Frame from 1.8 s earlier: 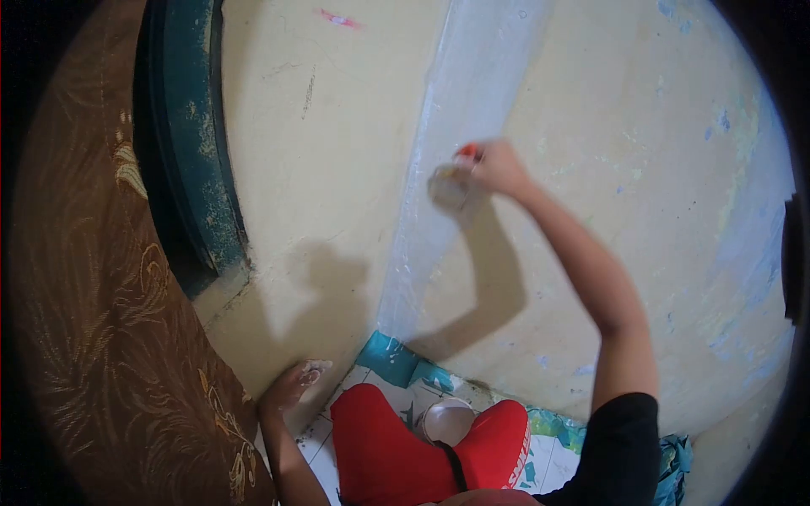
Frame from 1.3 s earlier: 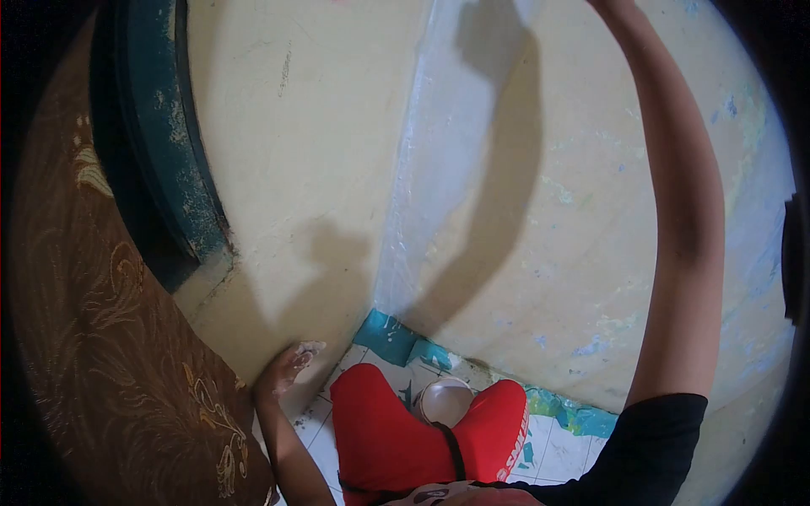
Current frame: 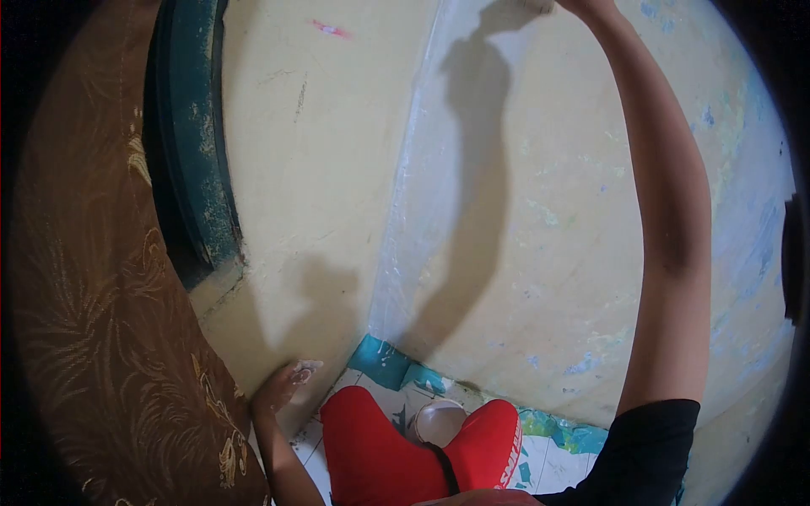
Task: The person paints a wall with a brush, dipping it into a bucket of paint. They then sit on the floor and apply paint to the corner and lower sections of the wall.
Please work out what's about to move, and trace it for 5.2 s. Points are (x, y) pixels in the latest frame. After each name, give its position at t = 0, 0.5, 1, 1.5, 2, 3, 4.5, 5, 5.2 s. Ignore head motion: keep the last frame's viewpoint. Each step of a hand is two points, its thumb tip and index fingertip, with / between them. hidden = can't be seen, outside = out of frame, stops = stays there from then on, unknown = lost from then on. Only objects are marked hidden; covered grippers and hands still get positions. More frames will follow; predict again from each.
paintbrush with red-tipped wooden handle: (542, 5) (439, 182) (432, 148) (447, 18) (395, 300) hidden (453, 409) (446, 417) (445, 416)
left hand: (307, 375)/(313, 370) (306, 380)/(308, 368) (305, 375)/(312, 366) (309, 384)/(314, 367) (308, 377)/(318, 366) (307, 372)/(317, 366) (372, 363)/(394, 362) (379, 371)/(399, 369) (393, 376)/(402, 372)
right hand: outside (452, 228)/(440, 210) (435, 126)/(450, 131) outside (395, 315)/(389, 304) (521, 69)/(520, 70) (461, 405)/(462, 405) (454, 414)/(451, 412) (454, 415)/(452, 413)

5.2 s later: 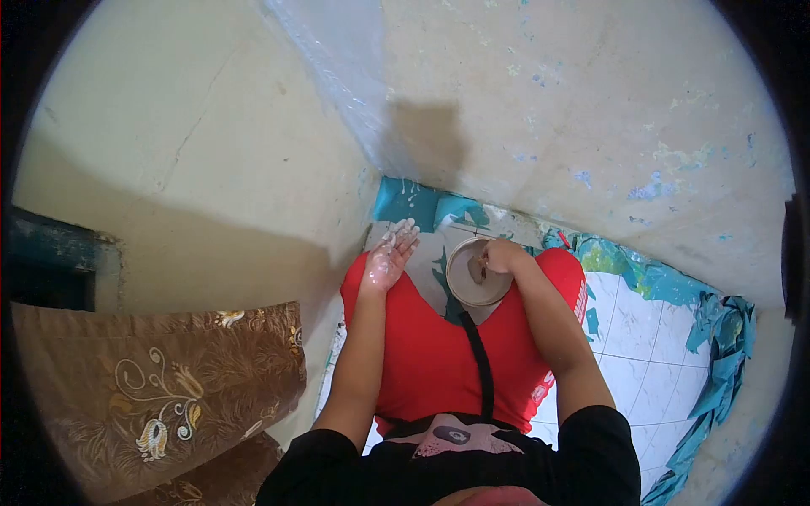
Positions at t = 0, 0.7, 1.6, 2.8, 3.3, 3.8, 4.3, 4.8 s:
left hand: (390, 233)/(404, 222) (387, 232)/(392, 237) (397, 236)/(402, 241) (398, 235)/(402, 241) (397, 233)/(411, 232) (404, 235)/(412, 229) (391, 230)/(398, 239) (387, 227)/(395, 239)

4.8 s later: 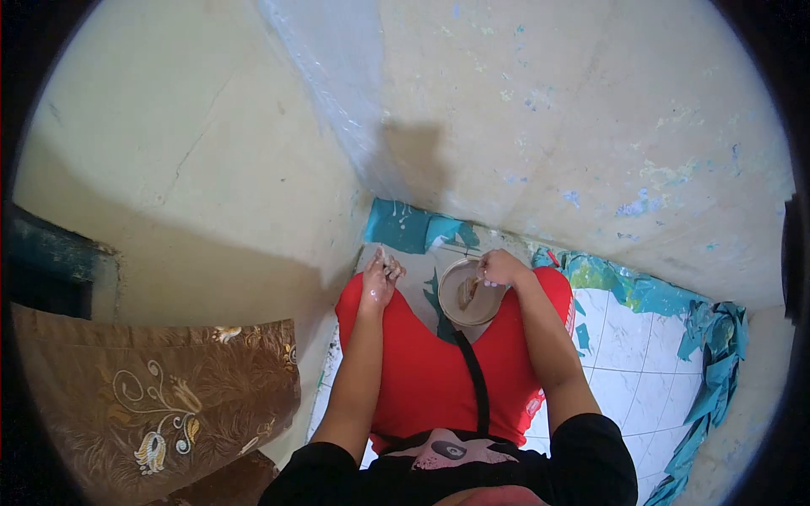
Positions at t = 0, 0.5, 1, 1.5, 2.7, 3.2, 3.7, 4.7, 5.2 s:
paintbrush with red-tipped wooden handle: (470, 288) (473, 276) (433, 234) (398, 219) (389, 151) (343, 54) (306, 9) (370, 180) (370, 125)
left hand: (381, 248)/(388, 260) (373, 251)/(382, 266) (371, 259)/(369, 252) (359, 272)/(354, 262) (363, 264)/(359, 253) (368, 260)/(364, 248) (364, 262)/(360, 250) (345, 271)/(347, 260) (344, 273)/(345, 262)
right hand: (480, 275)/(483, 278) (492, 258)/(495, 264) (460, 239)/(454, 239) (399, 232)/(395, 229) (397, 167)/(389, 168) (385, 52)/(386, 64) (341, 13)/(353, 3) (376, 195)/(364, 174) (381, 135)/(388, 131)

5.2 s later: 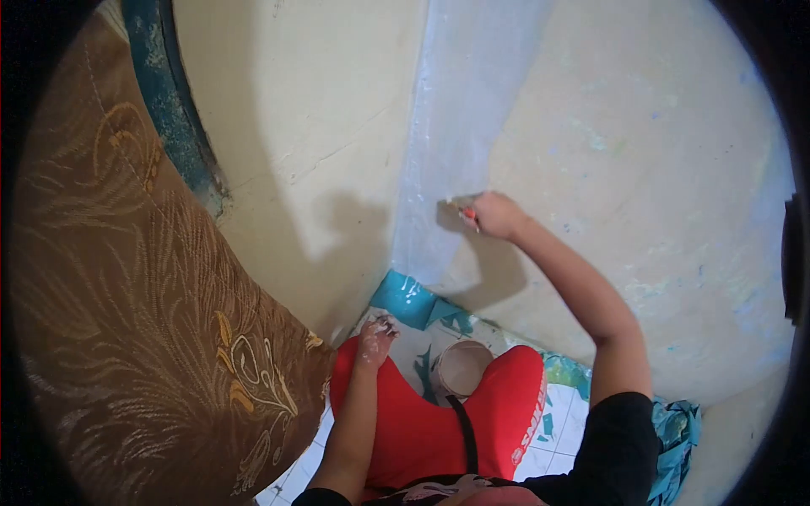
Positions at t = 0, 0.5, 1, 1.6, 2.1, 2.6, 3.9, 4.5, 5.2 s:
paintbrush with red-tipped wooden handle: (463, 209) outside hidden (477, 200) (599, 40) outside hidden (445, 211) (549, 15)
left hand: (381, 323)/(384, 314) (390, 317)/(388, 308) (385, 317)/(385, 310) (385, 318)/(387, 313) (390, 319)/(393, 312) (399, 321)/(400, 311) (387, 322)/(391, 316) stops
right hand: (470, 220)/(474, 219) outside outside (470, 239)/(476, 224) (602, 38)/(600, 43) outside unknown

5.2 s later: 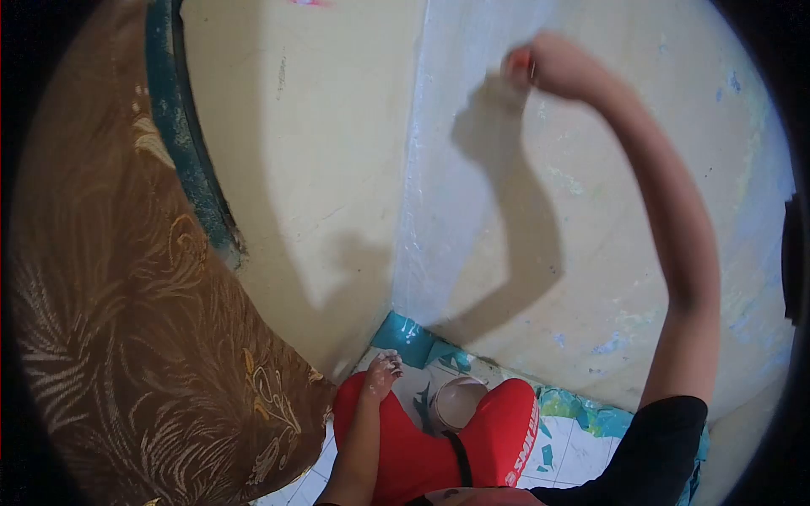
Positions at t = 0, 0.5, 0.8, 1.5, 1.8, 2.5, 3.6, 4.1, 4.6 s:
paintbrush with red-tipped wooden handle: (516, 76) (451, 179) (424, 222) outside (458, 70) (423, 238) (447, 181) (493, 121) hidden

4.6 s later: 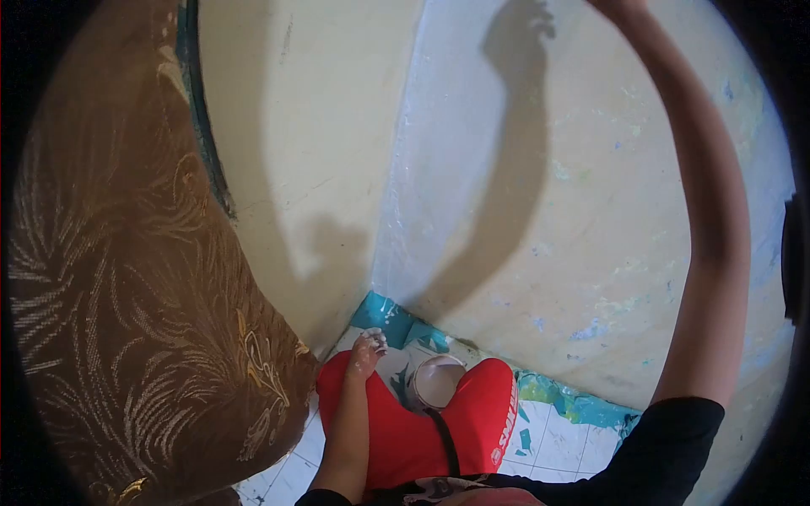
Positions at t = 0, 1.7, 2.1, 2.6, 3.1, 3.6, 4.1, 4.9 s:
paintbrush with red-tipped wooden handle: hidden hidden (460, 192) (466, 136) (437, 187) (413, 230) (455, 107) (436, 159)

